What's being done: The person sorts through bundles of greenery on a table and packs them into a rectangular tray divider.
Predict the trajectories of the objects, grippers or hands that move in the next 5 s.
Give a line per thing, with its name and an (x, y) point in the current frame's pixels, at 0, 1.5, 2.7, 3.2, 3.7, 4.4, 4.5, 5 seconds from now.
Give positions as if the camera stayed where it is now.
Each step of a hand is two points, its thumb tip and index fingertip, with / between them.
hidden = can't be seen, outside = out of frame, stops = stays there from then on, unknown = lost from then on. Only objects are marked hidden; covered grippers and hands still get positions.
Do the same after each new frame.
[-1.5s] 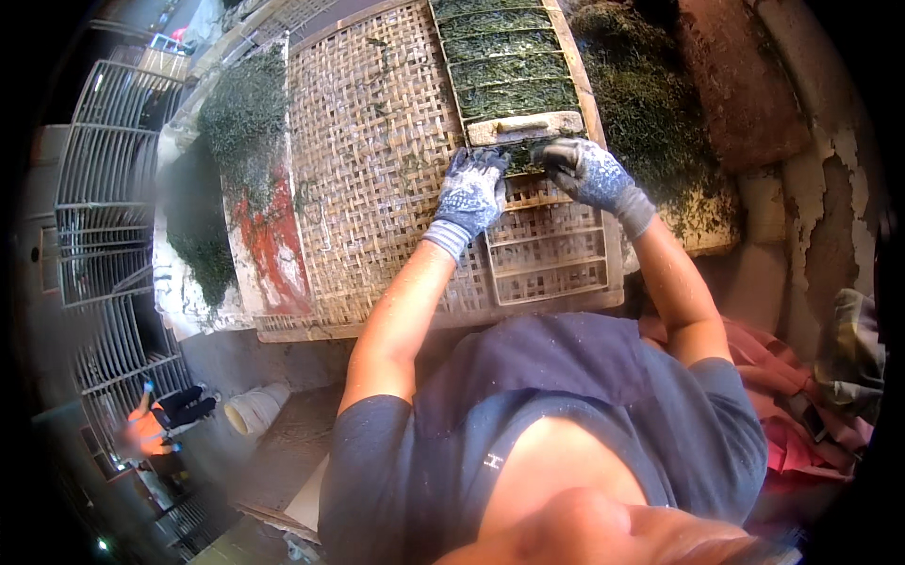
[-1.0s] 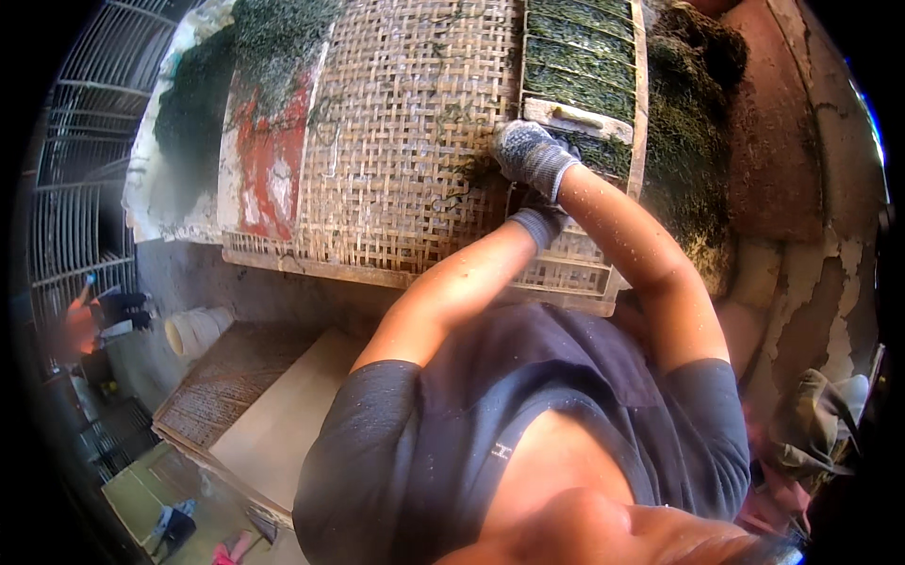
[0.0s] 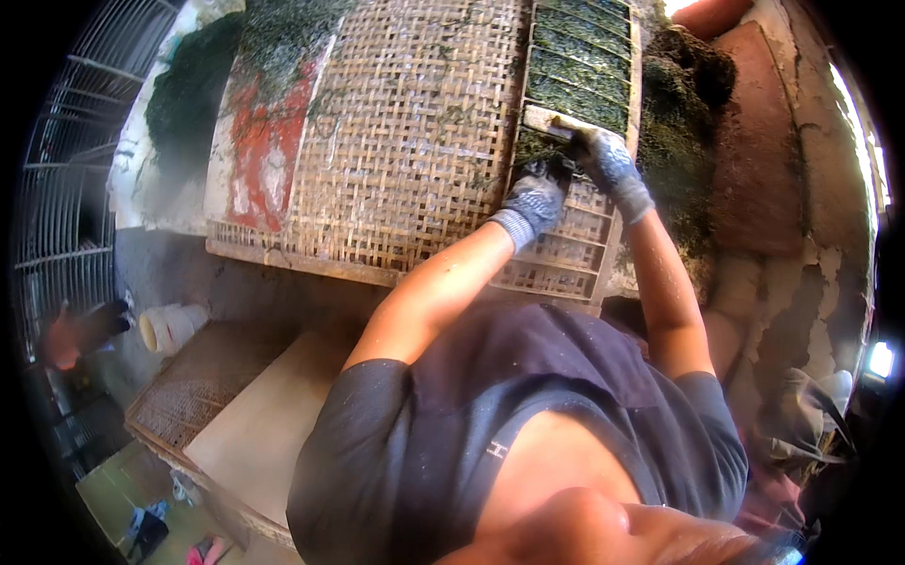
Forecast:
wooden press block with handle: (568, 127) (557, 122) (556, 158) (540, 168) (546, 162) (571, 155) (582, 160) (582, 160)
bunch of green strands: (544, 153) (563, 152) hidden hidden hidden hidden hidden hidden
bunch of green strands: hidden hidden hidden hidden (648, 169) (756, 114) (780, 122) (788, 119)
left hand: (558, 190)/(560, 170) (538, 174)/(563, 148) (569, 194)/(586, 156) (549, 196)/(568, 163) (552, 194)/(572, 160) (600, 182)/(618, 144) (669, 173)/(699, 144) (741, 180)/(749, 134)
right hand: (566, 152)/(569, 143) (585, 139)/(582, 123) (665, 164)/(692, 161) (635, 149)/(648, 124) (652, 173)/(655, 157) (767, 132)/(776, 106) (778, 125)/(792, 107) (794, 124)/(807, 97)

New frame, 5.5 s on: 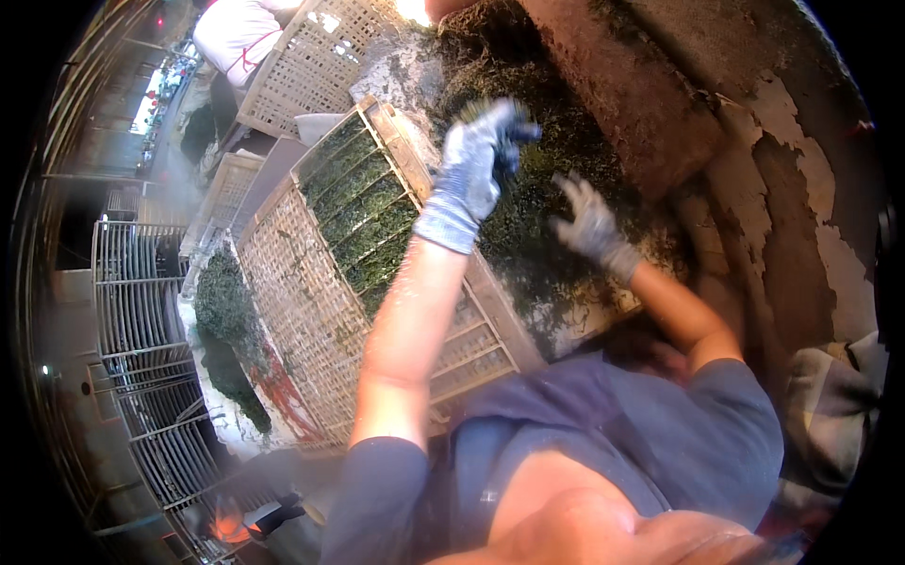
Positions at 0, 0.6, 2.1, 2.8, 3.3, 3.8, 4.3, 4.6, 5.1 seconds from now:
bunch of green strands: (512, 141) (507, 159) (475, 142) (501, 58) (512, 209) (493, 185) (483, 163) (405, 131) (513, 341)
left hand: (508, 108)/(518, 113) (459, 156)/(475, 154) (418, 91)/(438, 86) (435, 142)/(441, 120) (535, 214)/(546, 189) (461, 141)/(485, 127) (439, 107)/(474, 96) (310, 28)/(408, 0) (491, 369)/(509, 355)
right hand: (553, 217)/(557, 173) (548, 155)/(528, 130) (536, 156)/(528, 130) (505, 55)/(473, 25) (526, 194)/(508, 150) (526, 233)/(511, 199) (522, 194)/(505, 173) (571, 229)/(563, 207) (535, 309)/(513, 276)

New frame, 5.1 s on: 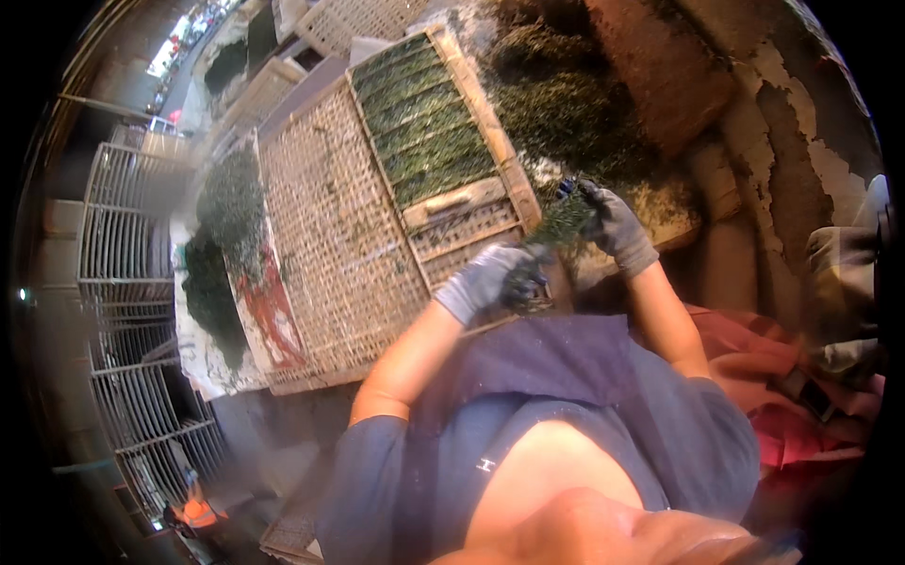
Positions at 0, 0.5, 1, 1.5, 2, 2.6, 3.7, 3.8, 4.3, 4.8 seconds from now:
bunch of green strands: (554, 233) (448, 238) (473, 227) (454, 240) (445, 241) (461, 243) (460, 229) (463, 231) (463, 229) (436, 245)
left hand: (530, 258)/(546, 252) (453, 260)/(438, 234) (468, 257)/(447, 224) (462, 256)/(450, 229) (326, 294)/(306, 291) (218, 255)/(219, 256) (463, 252)/(458, 222) (467, 254)/(459, 223) (485, 255)/(481, 222) (514, 238)/(514, 213)
right hand: (578, 204)/(564, 168) (507, 196)/(510, 185) (567, 161)/(567, 158) (491, 227)/(481, 215) (476, 229)/(478, 214) (493, 225)/(491, 213) (500, 213)/(499, 195) (498, 241)/(483, 216) (526, 218)/(517, 186) (460, 233)/(459, 226)

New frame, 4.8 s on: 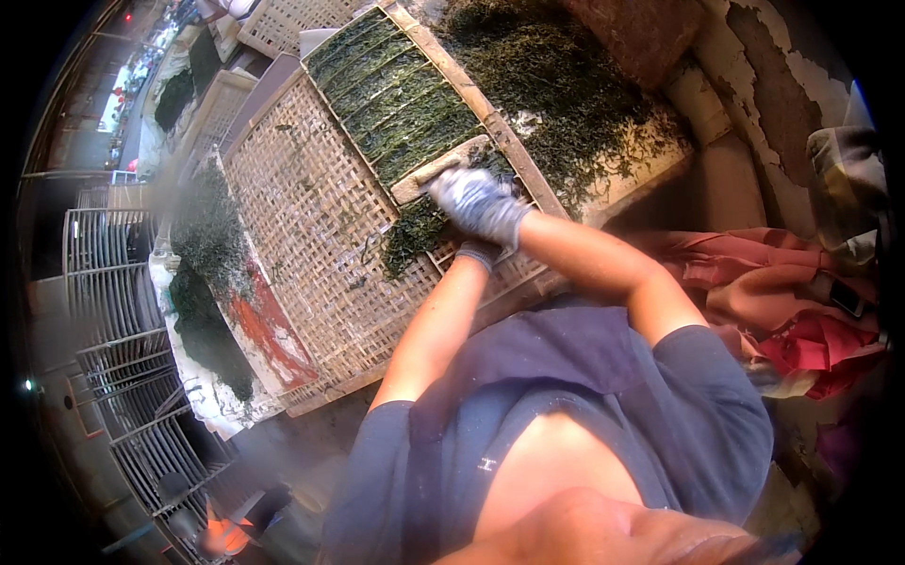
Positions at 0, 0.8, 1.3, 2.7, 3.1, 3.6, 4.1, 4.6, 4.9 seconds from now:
wooden press block with handle: (436, 169) (436, 169) (436, 169) (436, 169) (436, 169) (436, 169) (436, 169) (435, 171) (463, 196)
bunch of green strands: (431, 220) (437, 208) (438, 206) (438, 205) (440, 201) (454, 200) (451, 197) (446, 224) (446, 224)
left hand: (510, 197)/(504, 172) (410, 261)/(404, 234) (394, 244)/(402, 228) (469, 234)/(464, 219) (467, 232)/(460, 213) (463, 224)/(450, 194) (458, 232)/(446, 208) (308, 310)/(269, 317) (290, 309)/(266, 316)
right hand: (454, 203)/(452, 196) (481, 171)/(474, 162) (464, 178)/(462, 176) (433, 215)/(420, 208) (456, 198)/(455, 188) (475, 197)/(452, 184) (468, 197)/(460, 193) (457, 158)/(442, 150) (482, 188)/(472, 178)

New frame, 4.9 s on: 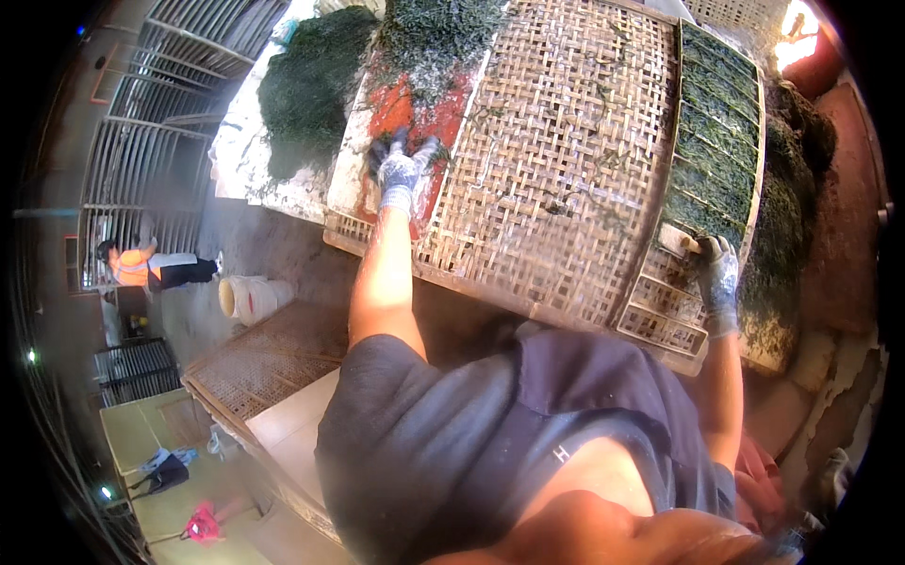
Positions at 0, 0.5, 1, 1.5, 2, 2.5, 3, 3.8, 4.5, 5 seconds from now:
wooden press block with handle: (684, 243) (678, 241) (682, 249) (679, 249) (688, 248) (700, 251) (732, 262) stops
bunch of green strands: hidden hidden hidden (765, 218) (834, 222) hidden (868, 231) (761, 281) (735, 308) (745, 304)
large clump of green strands: hidden hidden hidden hidden hidden hidden hidden (786, 201) (792, 201) (873, 206)
left hand: (442, 148)/(403, 127) (556, 122)/(541, 95) (699, 266)/(700, 228) (690, 268)/(702, 233) (703, 266)/(712, 233) (717, 266)/(726, 232) (847, 243)/(846, 233) (767, 278)/(770, 266) (749, 290)/(745, 294) (755, 297)/(756, 293)
right hand: (698, 254)/(701, 241) (690, 256)/(696, 235) (747, 207)/(772, 201) (756, 239)/(763, 222) (826, 232)/(835, 213) unknown

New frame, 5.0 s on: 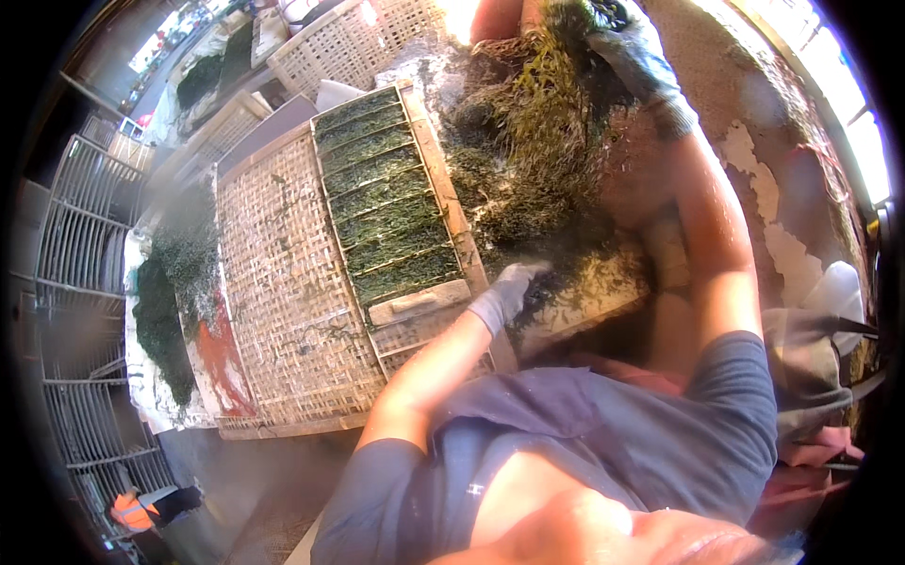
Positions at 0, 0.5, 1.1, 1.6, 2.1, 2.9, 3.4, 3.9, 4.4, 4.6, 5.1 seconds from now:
bunch of green strands: (537, 287) (523, 262) (509, 176) (548, 227) (543, 186) (601, 112) (411, 336) (437, 313) (391, 333) (397, 325) (437, 323)
large clump of green strands: (563, 68) (618, 36) (679, 25) hidden hidden hidden hidden hidden hidden hidden hidden
left hand: (539, 274)/(546, 266) (528, 251)/(532, 236) (501, 144)/(513, 150) (552, 226)/(562, 202) (569, 162)/(570, 164) (598, 99)/(632, 90) (360, 344)/(365, 337) (427, 353)/(418, 323) (338, 354)/(328, 338) (250, 379)/(236, 387) (206, 292)/(209, 291)
right hand: (578, 40)/(569, 19) outside unknown

